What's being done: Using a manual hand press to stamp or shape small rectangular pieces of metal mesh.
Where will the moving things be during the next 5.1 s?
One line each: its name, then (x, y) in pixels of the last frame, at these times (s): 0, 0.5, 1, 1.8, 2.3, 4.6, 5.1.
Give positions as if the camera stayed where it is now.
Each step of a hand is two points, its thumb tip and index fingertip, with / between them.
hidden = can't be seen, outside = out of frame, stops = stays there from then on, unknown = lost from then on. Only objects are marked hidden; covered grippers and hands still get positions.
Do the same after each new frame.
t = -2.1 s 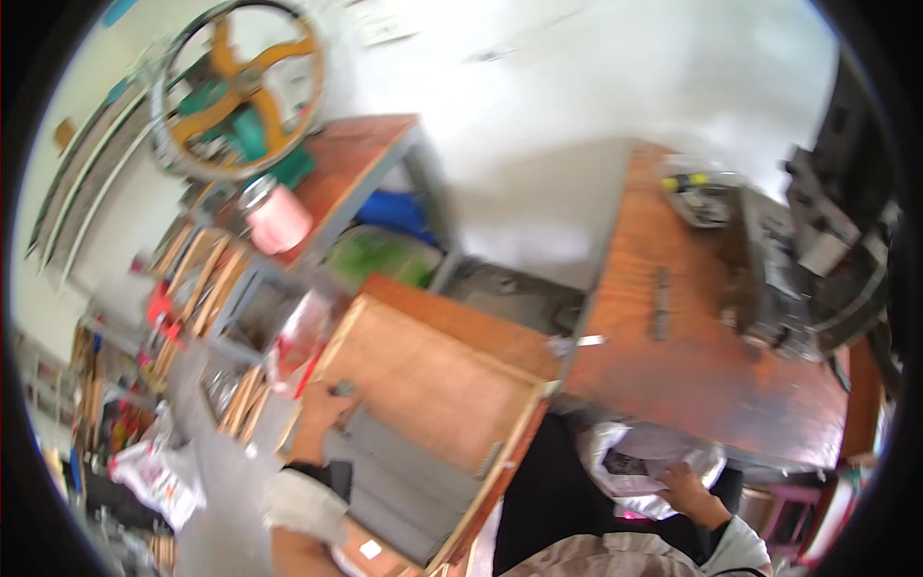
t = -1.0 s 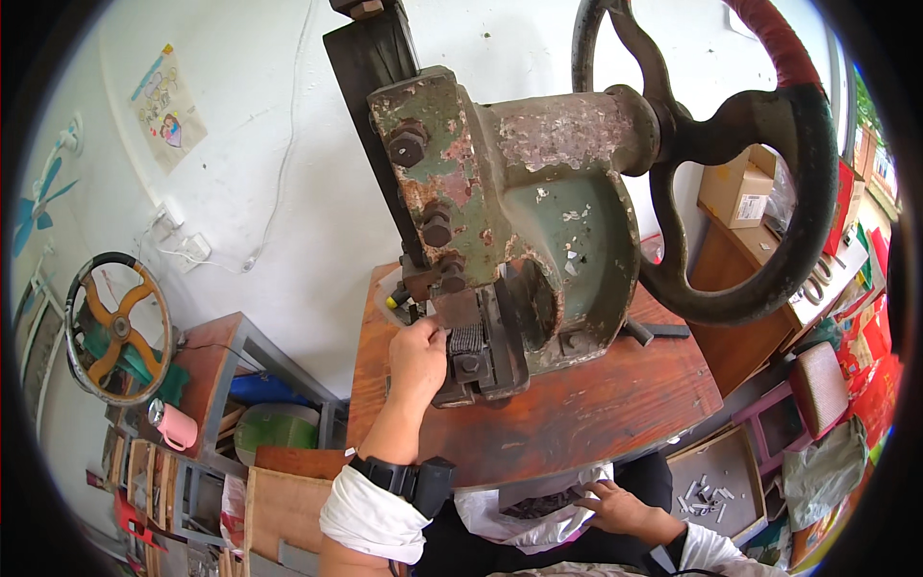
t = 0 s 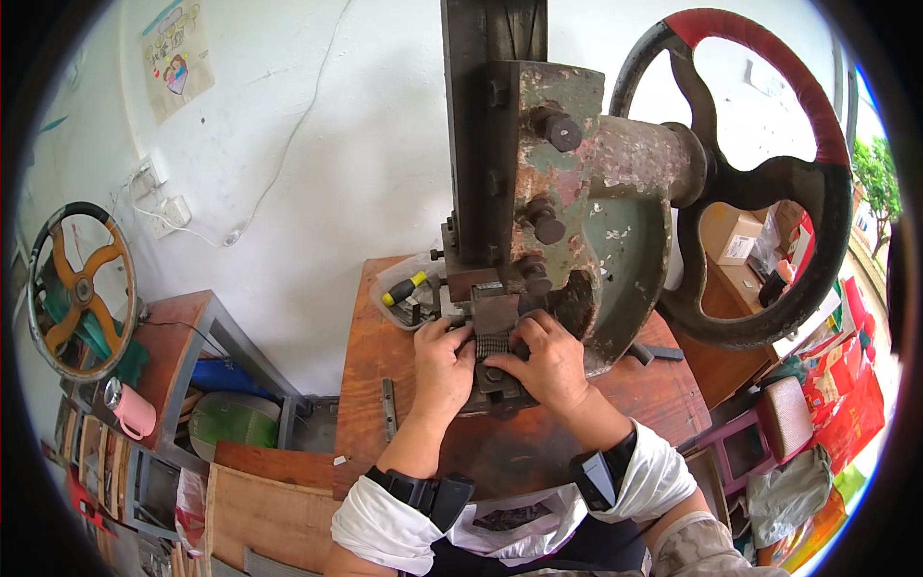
bunch of gray metal mesh strips: (492, 345) (495, 343) (494, 345) (495, 344) (498, 345) (461, 340) (497, 455)
left hand: (472, 348)/(470, 330) (474, 351)/(470, 335) (471, 353)/(470, 340) (472, 351)/(470, 335) (488, 349)/(487, 336) (464, 356)/(440, 342) (498, 474)/(479, 446)
right hand: (495, 361)/(524, 342) (495, 355)/(517, 327) (508, 360)/(520, 338) (514, 356)/(523, 339) (848, 162)/(850, 146) unknown

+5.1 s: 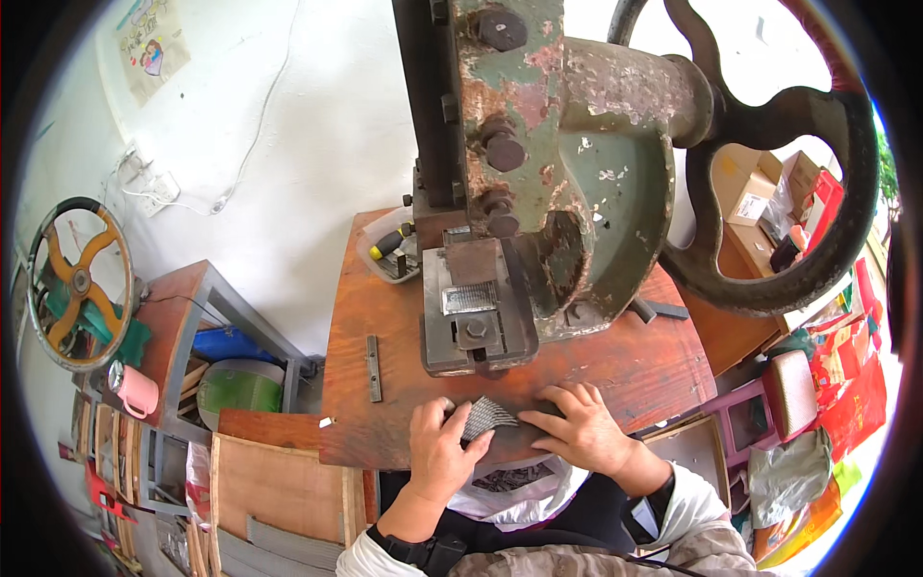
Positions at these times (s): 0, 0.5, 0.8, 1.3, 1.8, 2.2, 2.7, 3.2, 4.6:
bunch of gray metal mesh strips: (486, 417) (482, 419) (485, 419) (480, 418) (480, 417) (476, 421) (483, 408) (463, 487) hidden
single narrow metal mesh strip: hidden hidden hidden hidden (553, 375) (572, 376) (557, 376) (569, 379) hidden
left hand: (487, 437)/(466, 407) (484, 441)/(463, 405) (486, 444)/(465, 408) (486, 442)/(462, 403) (482, 439)/(464, 401) (483, 444)/(455, 393) (498, 417)/(470, 398) (430, 460)/(471, 474) (269, 538)/(255, 526)
right hand: (545, 440)/(532, 412) (521, 436)/(509, 417) (516, 422)/(509, 412) (511, 418)/(507, 413) (538, 427)/(531, 399) (504, 432)/(484, 399) (577, 381)/(575, 364) (583, 389)/(580, 375) (659, 456)/(659, 446)

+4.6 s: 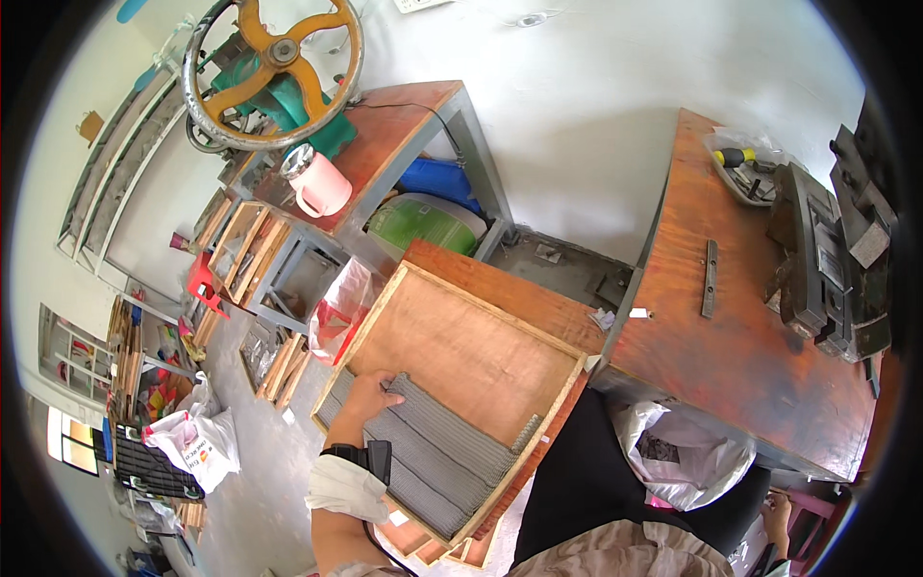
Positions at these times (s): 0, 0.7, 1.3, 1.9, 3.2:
bunch of gray metal mesh strips: (394, 384) (397, 387) (467, 319) hidden (815, 269)
left hand: (399, 397)/(390, 377) (398, 402)/(393, 377) (470, 335)/(463, 319) unknown
right hand: (761, 510)/(768, 500) (749, 515)/(756, 504) (732, 502)/(740, 489) (742, 514)/(755, 493) (805, 279)/(832, 242)

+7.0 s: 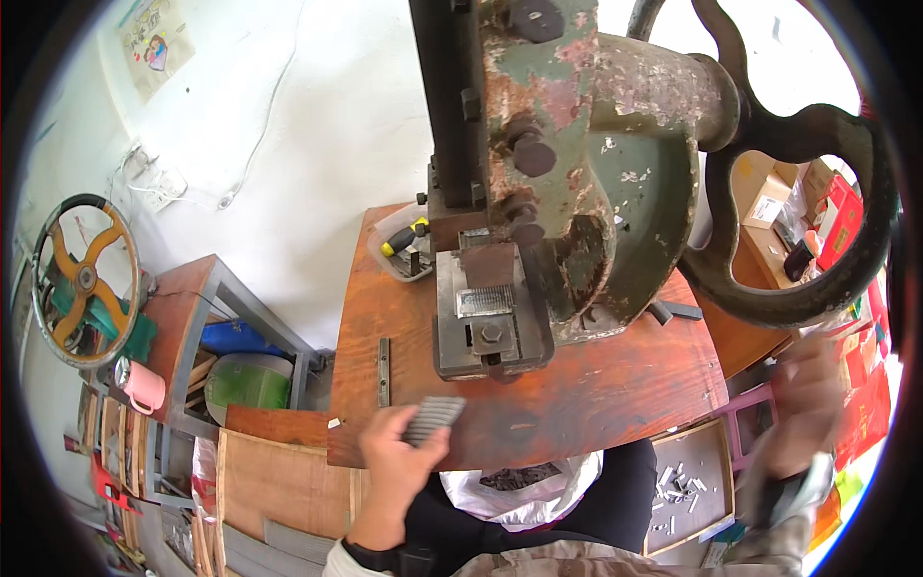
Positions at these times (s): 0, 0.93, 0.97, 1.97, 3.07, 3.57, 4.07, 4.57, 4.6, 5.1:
bunch of gray metal mesh strips: (433, 420) (504, 417) (487, 434) hidden hidden hidden hidden hidden hidden hidden
bunch of gray metal mesh strips: hidden hidden hidden (284, 520) (281, 525) (274, 511) (425, 309) (454, 302) (456, 301) (482, 294)
left hand: (450, 427)/(424, 404) (504, 434)/(487, 416) (489, 435)/(487, 423) (283, 524)/(270, 516) (288, 536)/(274, 519) (279, 520)/(268, 513) (435, 333)/(411, 330) (495, 277)/(472, 265) (496, 277)/(472, 265) (465, 284)/(462, 266)
right hand: (684, 440)/(694, 412) (553, 418)/(558, 390) (555, 417)/(560, 390) (595, 395)/(591, 384) (599, 392)/(595, 378) (595, 396)/(592, 383) (565, 406)/(565, 393) (557, 413)/(558, 398) (556, 413)/(557, 398) (562, 375)/(566, 360)

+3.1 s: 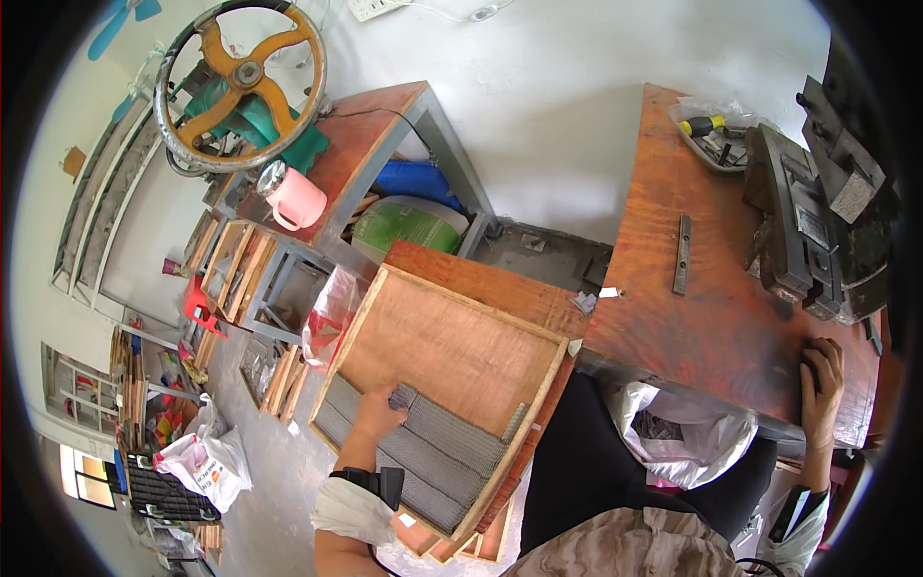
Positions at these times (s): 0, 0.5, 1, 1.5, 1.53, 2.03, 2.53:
bunch of gray metal mesh strips: (402, 397) (401, 379) (738, 205) (754, 212) (755, 212) (768, 218) (791, 227)
left hand: (405, 412)/(396, 387) (404, 390)/(392, 379) (752, 234)/(720, 221) (794, 207)/(773, 184) (795, 208)/(774, 185) (766, 199)/(765, 180) (770, 213)/(769, 199)
right hand: (809, 371)/(812, 355) (809, 372)/(814, 357) (790, 370)/(799, 355) (784, 373)/(792, 357) (784, 372)/(792, 357) (815, 336)/(824, 322) (797, 239)/(823, 220)

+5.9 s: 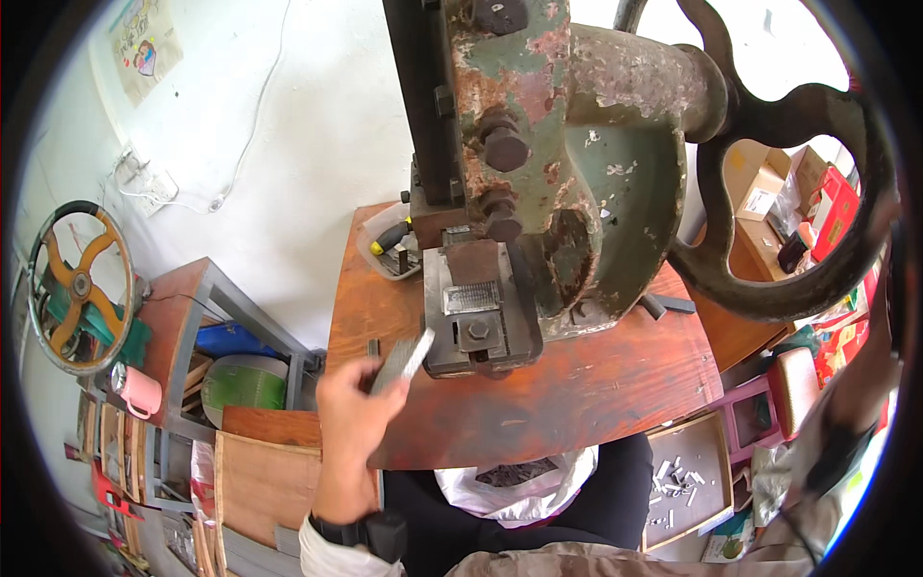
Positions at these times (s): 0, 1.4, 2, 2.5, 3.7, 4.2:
bunch of gray metal mesh strips: (402, 362) (489, 415) (479, 411) (486, 501) hidden hidden
left hand: (415, 377)/(397, 365) (490, 439)/(468, 405) (488, 415)/(469, 401) (488, 485)/(496, 488) (299, 540)/(286, 529) (295, 533)/(284, 523)

